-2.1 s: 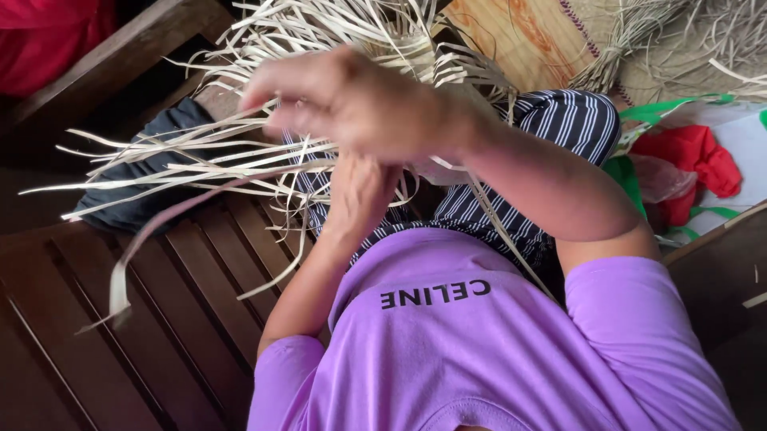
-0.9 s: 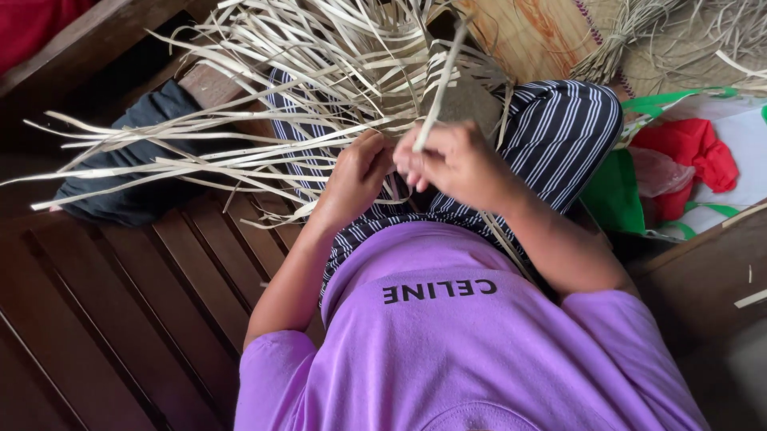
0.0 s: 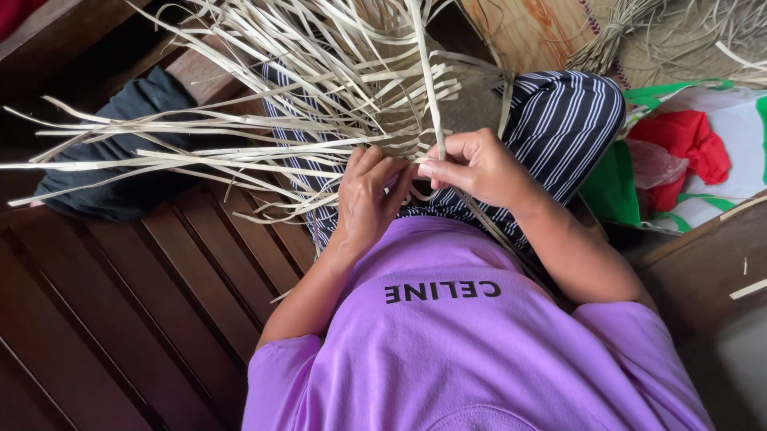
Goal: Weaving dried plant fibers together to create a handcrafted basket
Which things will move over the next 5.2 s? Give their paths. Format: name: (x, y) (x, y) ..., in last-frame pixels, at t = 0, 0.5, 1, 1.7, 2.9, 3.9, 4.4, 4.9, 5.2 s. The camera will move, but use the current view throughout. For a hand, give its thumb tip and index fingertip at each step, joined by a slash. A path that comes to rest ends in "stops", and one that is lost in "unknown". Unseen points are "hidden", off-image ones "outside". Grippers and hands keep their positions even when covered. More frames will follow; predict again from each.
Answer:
partly woven basket with loose fiber strips: (425, 96) (414, 96) (413, 94) (420, 85) (420, 81) (417, 95) (405, 98) (410, 91) (415, 97)
left hand: (415, 169)/(408, 170) (402, 159)/(397, 175) (401, 159)/(395, 160) (389, 153)/(399, 144) (140, 85)/(145, 30) (376, 160)/(378, 159) (385, 155)/(378, 162) (382, 152)/(385, 159) (398, 160)/(394, 172)
right hand: (421, 167)/(424, 177) (424, 111)/(433, 52) (405, 150)/(402, 149) (398, 143)/(397, 147) (430, 142)/(421, 134) (408, 185)/(407, 174) (392, 76)/(361, 77) (381, 135)/(394, 146) (389, 186)/(396, 201)

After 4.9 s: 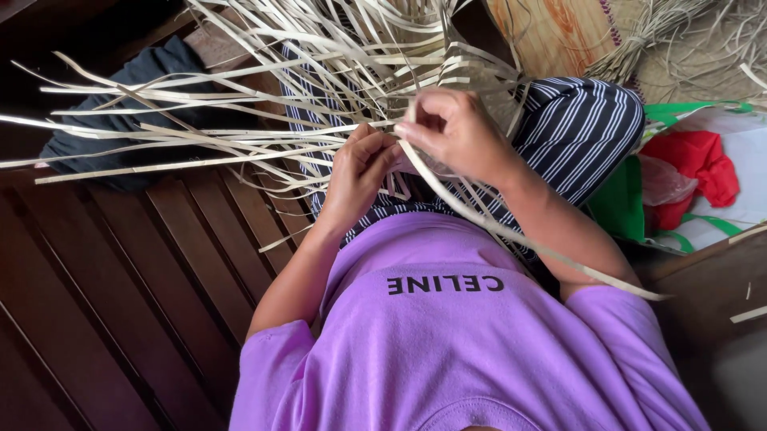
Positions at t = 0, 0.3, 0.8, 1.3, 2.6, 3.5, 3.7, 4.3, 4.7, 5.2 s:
partly woven basket with loose fiber strips: (434, 90) (439, 97) (440, 96) (422, 111) (434, 101) (456, 79) (460, 76) (448, 83) (449, 69) (434, 84)
left hand: (400, 149)/(401, 156) (414, 159)/(409, 170) (415, 164)/(405, 165) (403, 138)/(402, 149) (407, 141)/(395, 156) (411, 143)/(405, 137) (415, 141)/(426, 119) (392, 101)/(370, 102) (440, 179)/(445, 175) (400, 138)/(393, 143)
right hand: (401, 132)/(412, 144) (404, 184)/(409, 200) (413, 167)/(425, 169) outside/(463, 14) (590, 179)/(672, 116) (412, 133)/(421, 128) (417, 132)/(428, 136) outside (165, 159)/(72, 100) (416, 134)/(415, 144)

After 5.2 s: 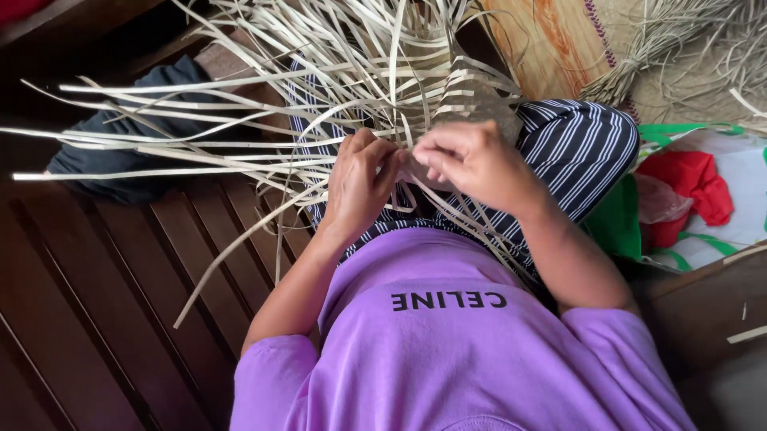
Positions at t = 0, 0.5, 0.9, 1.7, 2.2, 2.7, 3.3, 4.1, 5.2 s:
partly woven basket with loose fiber strips: (437, 108) (440, 110) (443, 112) (446, 118) (446, 116) (434, 113) (429, 111) (431, 125) (416, 133)
left hand: (403, 157)/(396, 162) (401, 177)/(407, 179) (407, 174)/(408, 181) (410, 177)/(411, 180) (420, 178)/(415, 179) (410, 170)/(407, 179) (417, 173)/(409, 172) (416, 166)/(407, 187) (422, 149)/(422, 129)
right hand: (420, 155)/(419, 165) (405, 155)/(409, 162) (407, 209)/(417, 211) (423, 209)/(426, 207) (435, 170)/(430, 173) (415, 177)/(415, 178) (431, 179)/(425, 185) (541, 21)/outside (397, 149)/(409, 141)

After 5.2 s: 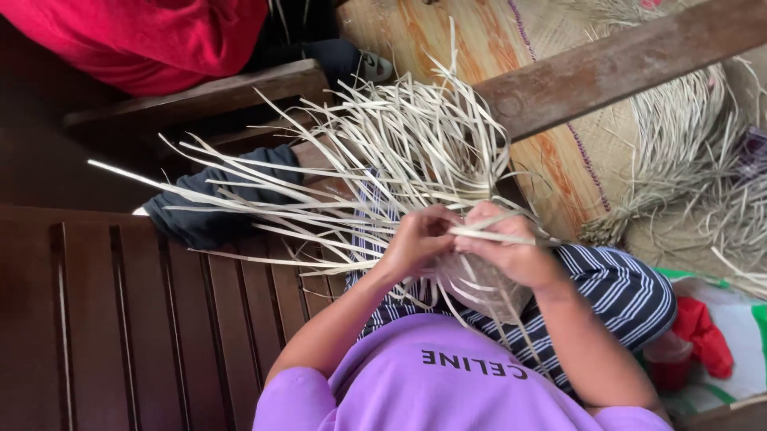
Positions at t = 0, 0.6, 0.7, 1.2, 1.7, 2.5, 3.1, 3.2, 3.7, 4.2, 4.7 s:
partly woven basket with loose fiber strips: (461, 233) (458, 221) (456, 217) (474, 211) (479, 214) (472, 236) (470, 236) (472, 233) (464, 227) (471, 226) (470, 232)
left hand: (461, 247)/(463, 231) (460, 195)/(452, 195) (416, 203)/(407, 190) (437, 225)/(442, 220) (446, 254)/(437, 258) (432, 282)/(424, 286) (442, 284)/(439, 280) (444, 282)/(439, 282) (435, 271)/(432, 273) (435, 274)/(421, 281) (434, 274)/(424, 281)
right hand: (448, 242)/(459, 238) (323, 102)/(304, 75) (366, 120)/(347, 76) (526, 216)/(520, 208) (440, 272)/(440, 261) (447, 295)/(443, 291) (467, 290)/(463, 292) (478, 254)/(466, 250) (435, 250)/(440, 246) (468, 274)/(468, 284) (441, 299)/(454, 288)

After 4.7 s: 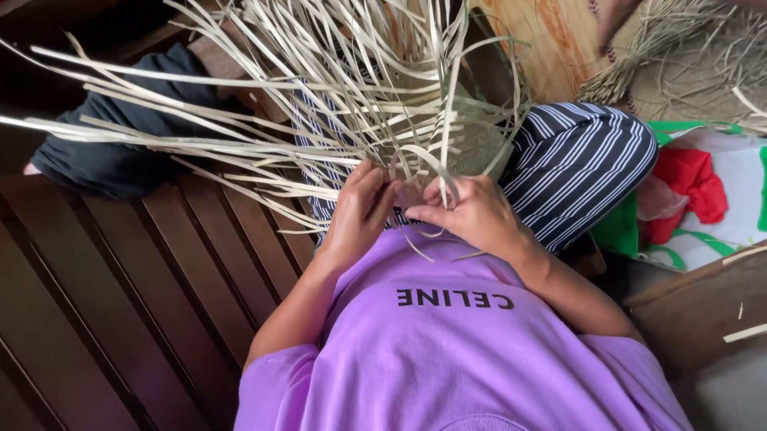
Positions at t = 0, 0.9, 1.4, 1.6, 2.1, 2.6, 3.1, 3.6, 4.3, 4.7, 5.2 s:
partly woven basket with loose fiber strips: (437, 126) (432, 128) (429, 132) (430, 131) (427, 140) (429, 131) (463, 132) (485, 141) (478, 5) (465, 34) (470, 31)
left hand: (399, 186)/(389, 196) (415, 189)/(405, 195) (405, 187)/(388, 199) (407, 189)/(393, 195) (402, 178)/(400, 196) (407, 180)/(393, 186) (417, 174)/(418, 156) (476, 126)/(448, 99) outside (369, 212)/(355, 203) (425, 86)/(410, 76)
right hand: (411, 213)/(427, 197) (401, 165)/(404, 151) (436, 199)/(443, 195) (413, 214)/(433, 217) (549, 52)/(547, 69) (416, 175)/(410, 172) (427, 177)/(420, 152) unknown

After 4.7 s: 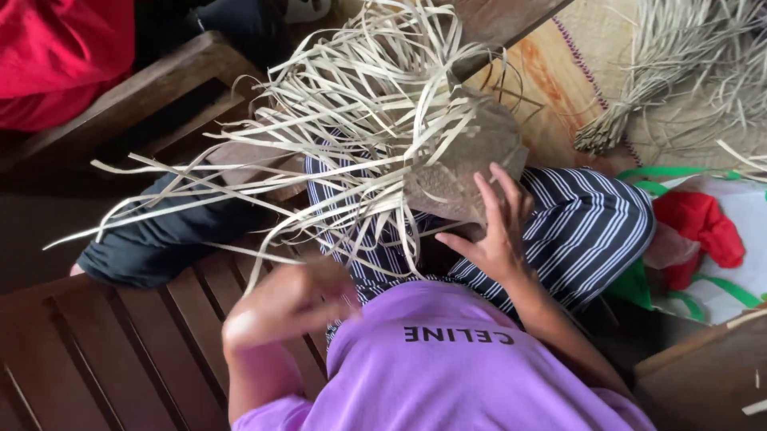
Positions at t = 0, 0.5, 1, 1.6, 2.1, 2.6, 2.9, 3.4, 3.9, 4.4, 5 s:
partly woven basket with loose fiber strips: (443, 144) (446, 145) (431, 155) (434, 170) (433, 171) (428, 170) (428, 171) (434, 180) (430, 189) (438, 186) (443, 206)
left hand: (361, 319)/(350, 307) (409, 195)/(396, 185) (389, 223)/(395, 223) (389, 224)/(390, 228) (396, 224)/(368, 222) (381, 206)/(377, 210) (378, 210)/(382, 212) (381, 221)/(385, 221) (387, 235)/(385, 235) (400, 240)/(404, 242) (411, 257)/(397, 264)
right hand: (435, 235)/(476, 176) (452, 207)/(464, 210) (412, 223)/(408, 221) (386, 203)/(388, 206) (389, 190)/(389, 185) (384, 181)/(389, 186) (385, 230)/(390, 236) (385, 270)/(387, 271) (418, 257)/(416, 262) (405, 259)/(418, 258) (411, 232)/(409, 234)

